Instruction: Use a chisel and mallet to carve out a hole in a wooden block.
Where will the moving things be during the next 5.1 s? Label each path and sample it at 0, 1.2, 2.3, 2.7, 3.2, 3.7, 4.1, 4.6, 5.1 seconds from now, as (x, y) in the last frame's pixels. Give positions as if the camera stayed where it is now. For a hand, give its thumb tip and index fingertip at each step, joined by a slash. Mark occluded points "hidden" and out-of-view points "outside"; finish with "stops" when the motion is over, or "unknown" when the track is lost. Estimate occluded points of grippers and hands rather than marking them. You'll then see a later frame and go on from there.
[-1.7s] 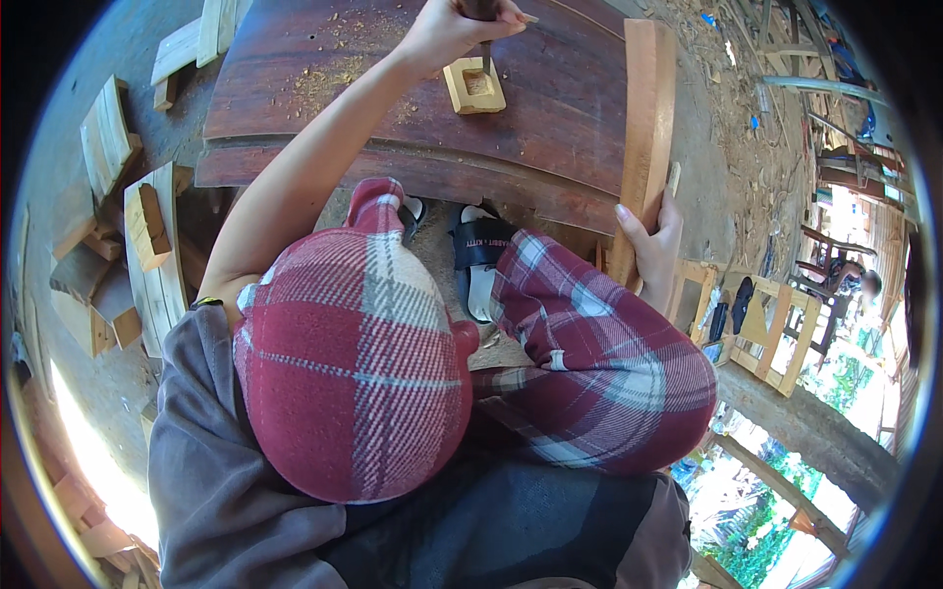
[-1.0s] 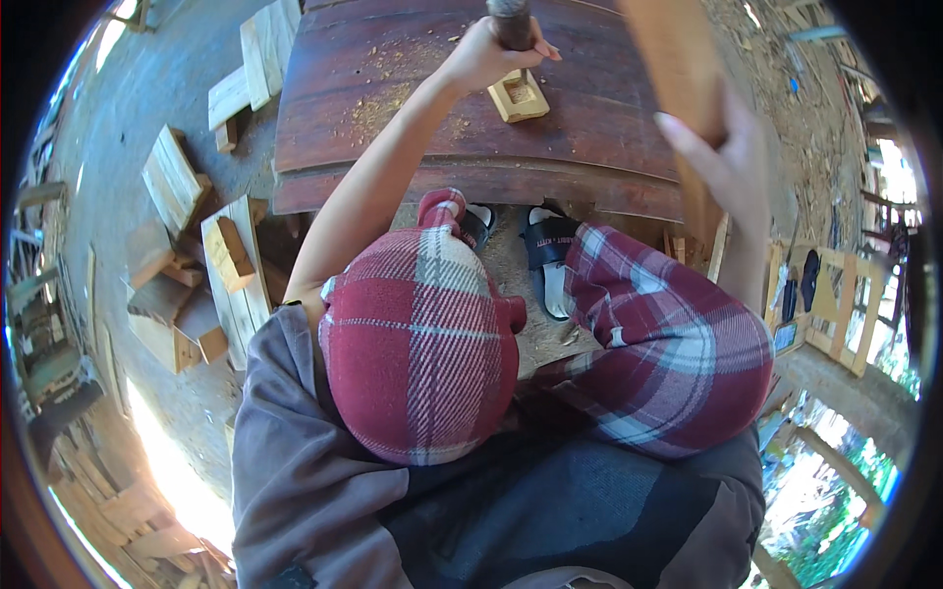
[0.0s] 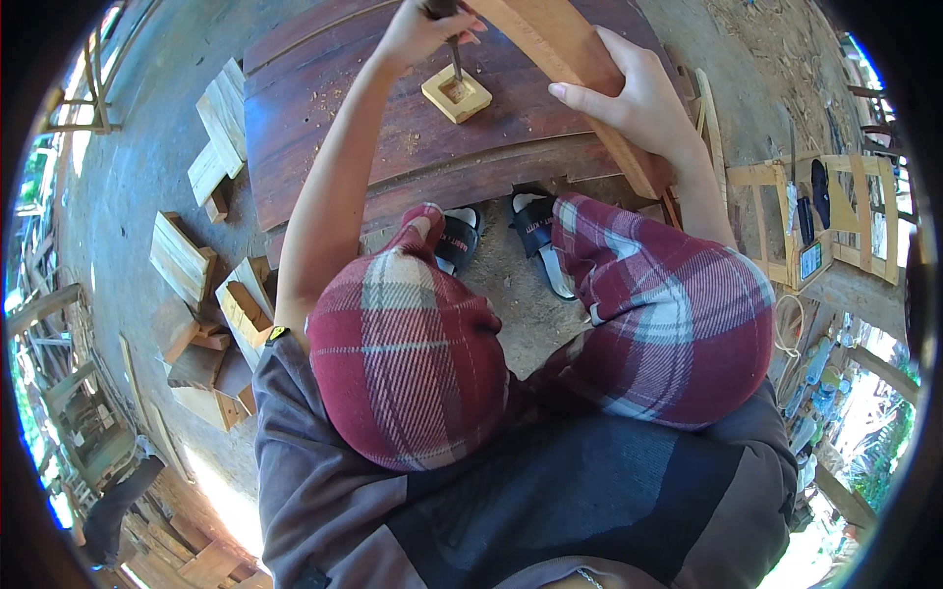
wooden-handled chisel: (448, 27) (423, 37) (419, 45) (421, 57) (405, 88) (407, 82) (403, 88) (398, 94) (372, 87)
long wooden mallet stick: (572, 62) (570, 69) (594, 60) (565, 47) (520, 80) (519, 57) (493, 89) (504, 61) (543, 40)
small wooden block with square hole: (457, 93) (461, 85) (469, 87) (469, 87) (469, 87) (469, 87) (469, 84) (469, 78) (469, 73)
left hand: (472, 23)/(471, 6) (446, 24)/(429, 9) (461, 44)/(437, 50) (462, 58)/(440, 54) (455, 63)/(429, 57) (447, 70)/(422, 65) (436, 85)/(414, 61) (443, 81)/(425, 68) (408, 76)/(388, 79)
right hand: (558, 96)/(570, 49) (572, 119)/(587, 70) (582, 116)/(603, 57) (570, 120)/(589, 57) (564, 142)/(573, 71) (568, 133)/(578, 54) (544, 156)/(551, 73) (552, 132)/(555, 63) (569, 125)/(584, 73)

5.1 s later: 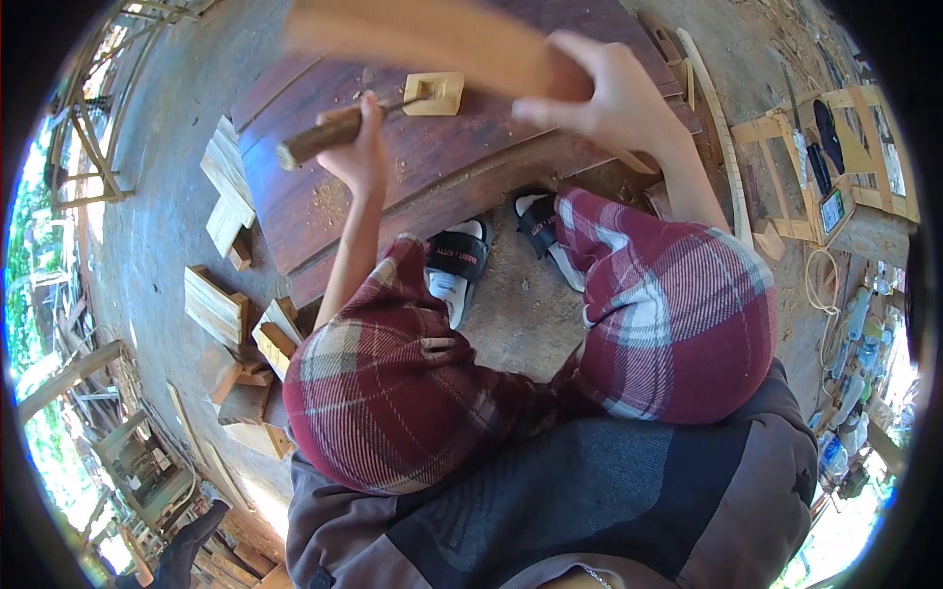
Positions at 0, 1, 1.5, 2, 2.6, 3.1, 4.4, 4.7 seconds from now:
wooden-handled chisel: (351, 125) (356, 105) (334, 107) (342, 110) (341, 116) (358, 108) (346, 134) (299, 129)
long wooden mallet stick: (486, 47) (539, 141) (548, 81) (538, 93) (327, 65) (333, 71) (329, 107) (314, 63)
small wooden block with square hole: (433, 94) (424, 101) (420, 103) (421, 106) (420, 117) stops
left hand: (381, 107)/(364, 114) (387, 84)/(374, 94) (362, 83)/(354, 91) (369, 95)/(360, 98) (370, 105)/(354, 93) (368, 100)/(352, 85) (370, 112)/(345, 96) (344, 106)/(333, 106)
right hand: (532, 128)/(540, 68) (578, 175)/(581, 139) (564, 124)/(580, 90) (565, 127)/(574, 92) (372, 89)/(384, 17) (394, 85)/(403, 25) (385, 119)/(385, 56) (374, 99)/(371, 19)

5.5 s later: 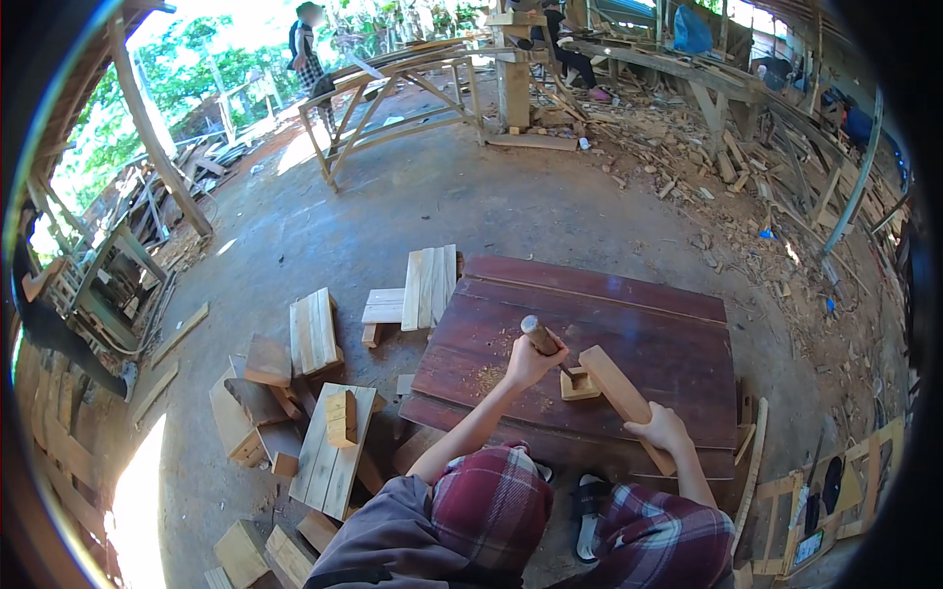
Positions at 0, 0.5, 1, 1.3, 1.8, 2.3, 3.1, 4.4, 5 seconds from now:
wooden-handled chisel: (547, 346) (489, 368) (486, 382) (497, 381) stops
long wooden mallet stick: (629, 403) (634, 407) (626, 397) (627, 378) (626, 385) (647, 413) hidden hidden hidden
small pale slatted wooden stool: (314, 331) (314, 331) (314, 331) (314, 331) (314, 331) (319, 337) (329, 372) (343, 382) (346, 367)
left hand: (567, 352)/(559, 350) (501, 351)/(492, 350) (513, 401)/(492, 390) (414, 477)/(411, 468) (313, 411)/(316, 409) (325, 358)/(332, 368) (320, 385)/(318, 391) (331, 428)/(332, 427) (349, 379)/(340, 386)
right hand: (628, 430)/(649, 414) (629, 426)/(652, 409) (625, 422)/(642, 412) (639, 410)/(657, 405) (623, 420)/(648, 416) (644, 449)/(654, 446) unknown

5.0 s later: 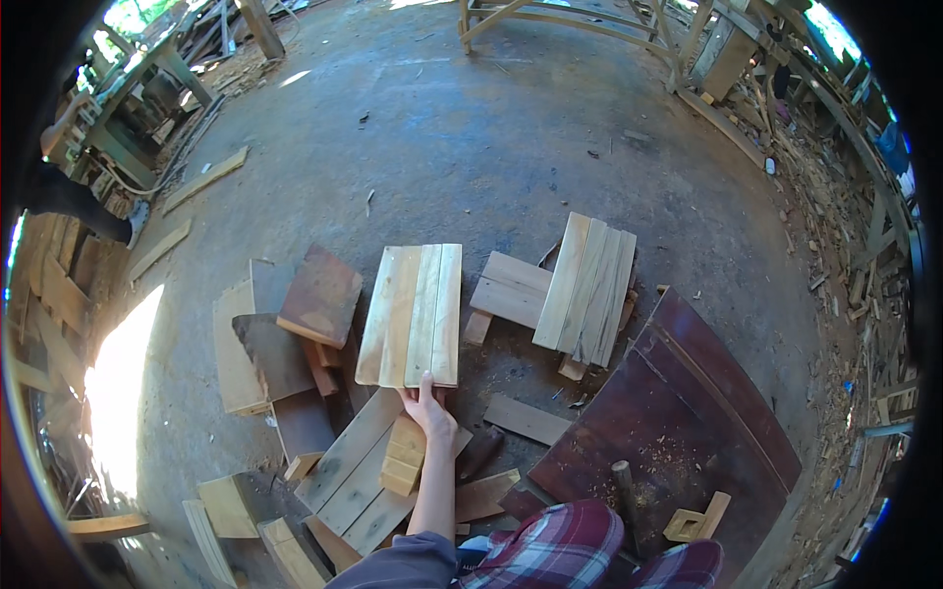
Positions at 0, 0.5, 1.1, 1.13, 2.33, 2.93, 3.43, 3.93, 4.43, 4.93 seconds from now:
wooden-handled chisel: (628, 501) (628, 501) (628, 501) (628, 501) (628, 501) (611, 479) (679, 542) outside (722, 583) (717, 585)
small pale slatted wooden stool: (411, 315) (425, 306) (441, 58) (441, 58) (441, 58) (441, 58) hidden hidden hidden hidden
left hand: (423, 373)/(402, 368) (438, 359)/(424, 357) (483, 236)/(444, 227) (484, 246)/(445, 235) (597, 464)/(619, 438) (608, 426)/(590, 403) (681, 495)/(670, 485) (785, 527)/(775, 526) (774, 531)/(758, 534) (762, 530)/(750, 533)

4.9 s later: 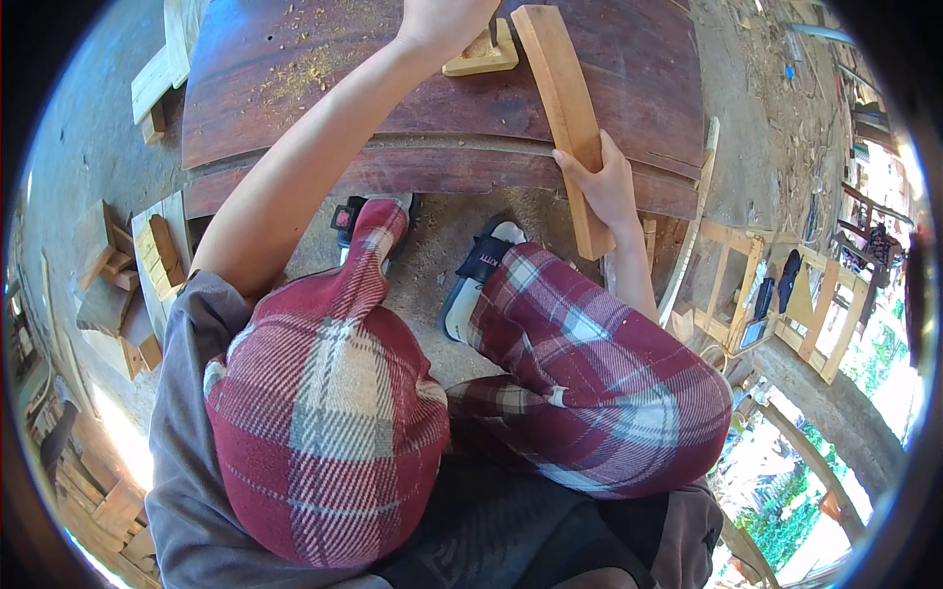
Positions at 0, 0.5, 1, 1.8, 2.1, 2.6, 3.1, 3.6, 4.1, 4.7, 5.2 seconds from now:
wooden-handled chisel: (492, 29) (507, 27) (534, 23) (532, 39) (533, 46) (523, 47) (537, 39) (555, 30) (547, 37) (533, 34) (529, 43)
long wooden mallet stick: (569, 121) (748, 138) (711, 120) (697, 203) (712, 207) (689, 211) (697, 216) (711, 210) (736, 227) (705, 214) (691, 210)
left hand: outside outside outside outside outside outside (654, 28)/(638, 0) outside outside outside (638, 1)/outside
right hand: (556, 155)/(582, 138) (726, 101)/(724, 77) (679, 110)/(726, 53) (693, 106)/(691, 68) (700, 102)/(722, 68) (706, 97)/(712, 75) (701, 108)/(720, 99) (732, 109)/(728, 91) (774, 114)/(758, 75) (711, 74)/(712, 53) (705, 86)/(716, 73)

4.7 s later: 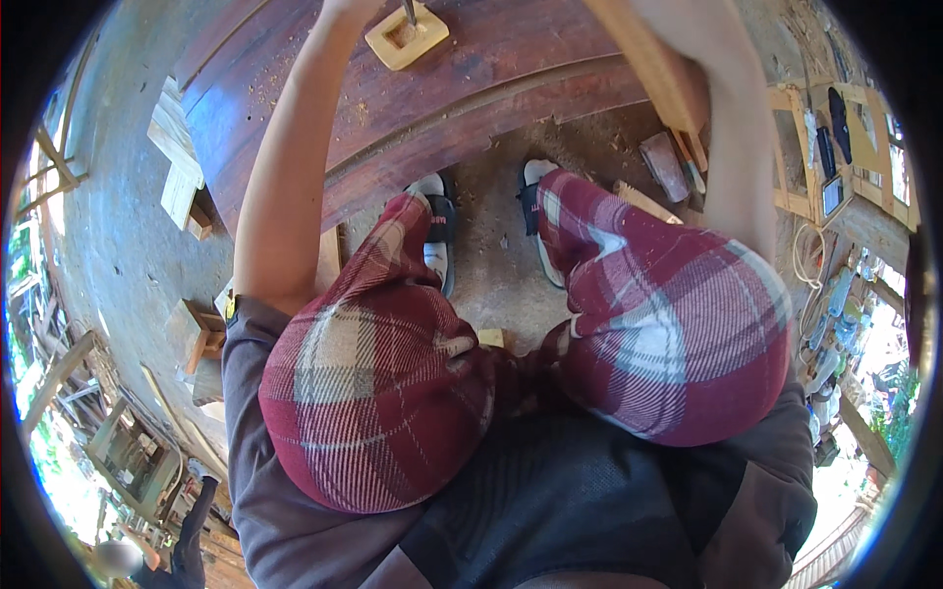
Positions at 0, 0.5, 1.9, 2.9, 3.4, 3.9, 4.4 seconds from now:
wooden-handled chisel: (408, 10) (413, 18) outside outside outside outside outside
long wooden mallet stick: (651, 62) (640, 67) (643, 16) outside hidden outside outside

